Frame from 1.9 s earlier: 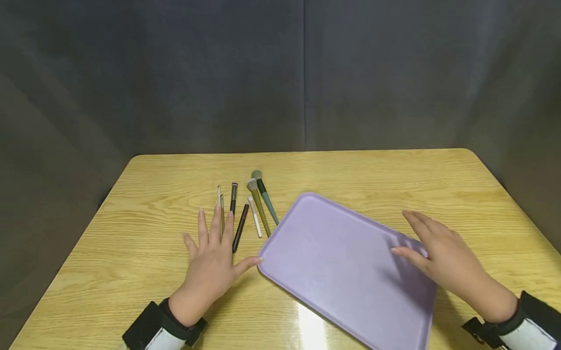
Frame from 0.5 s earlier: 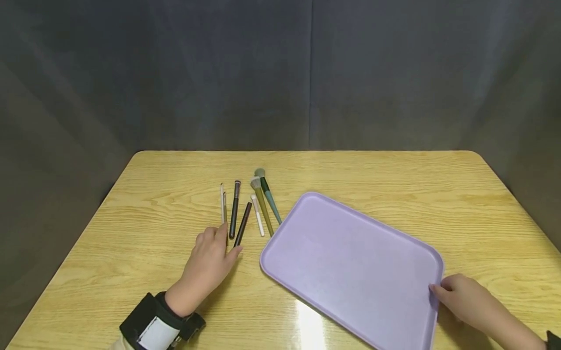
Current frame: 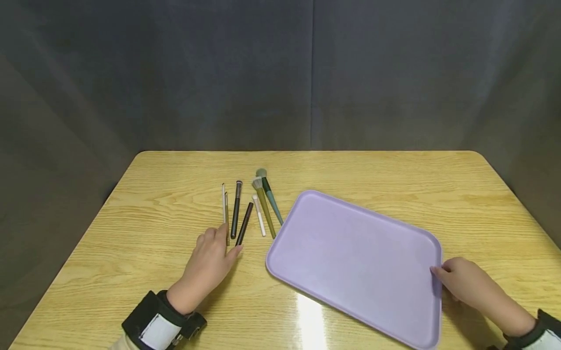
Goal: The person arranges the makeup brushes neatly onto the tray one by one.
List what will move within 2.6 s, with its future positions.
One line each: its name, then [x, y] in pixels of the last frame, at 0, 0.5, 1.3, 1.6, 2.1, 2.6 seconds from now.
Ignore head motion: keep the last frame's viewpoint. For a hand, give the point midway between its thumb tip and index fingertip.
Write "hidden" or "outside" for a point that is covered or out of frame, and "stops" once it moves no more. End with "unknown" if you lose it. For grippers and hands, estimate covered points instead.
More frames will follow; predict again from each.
lavender plastic tray: [355, 265] [356, 259] [359, 248] [359, 243] [358, 238] [353, 233]
left hand: [238, 233] [238, 231] [235, 237] [232, 236] [229, 230] [229, 221]
right hand: [430, 271] [428, 256] [423, 242] [420, 235] [416, 228] [410, 221]

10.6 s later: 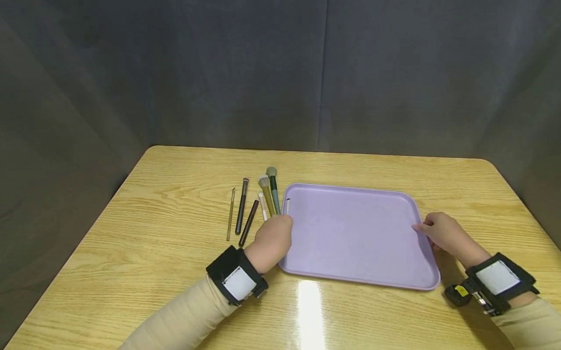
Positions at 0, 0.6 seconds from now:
left hand: [287, 229] [266, 225]

